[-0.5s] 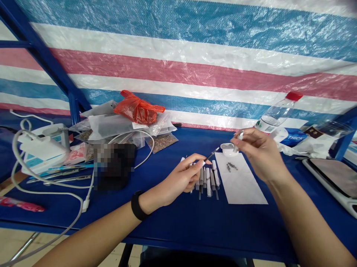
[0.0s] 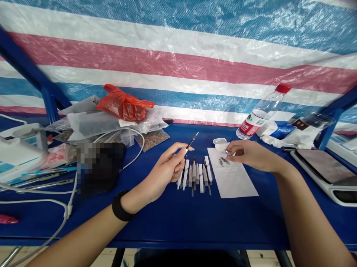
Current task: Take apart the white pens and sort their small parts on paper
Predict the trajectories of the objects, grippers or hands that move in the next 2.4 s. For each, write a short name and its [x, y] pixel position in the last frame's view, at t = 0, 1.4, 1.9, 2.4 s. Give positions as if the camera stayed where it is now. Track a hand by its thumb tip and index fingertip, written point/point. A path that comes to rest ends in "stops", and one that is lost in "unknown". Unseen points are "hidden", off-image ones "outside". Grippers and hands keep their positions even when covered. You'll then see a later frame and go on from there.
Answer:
white pen with exposed dark refill: [186, 151] [164, 146] [157, 149] [158, 157]
left hand: [190, 147]/[193, 152] [168, 145]/[170, 148] [159, 149]/[162, 151] [165, 150]/[167, 152]
right hand: [225, 156]/[228, 156] [170, 132]/[172, 139] [162, 144]/[171, 153] [208, 122]/[213, 132]

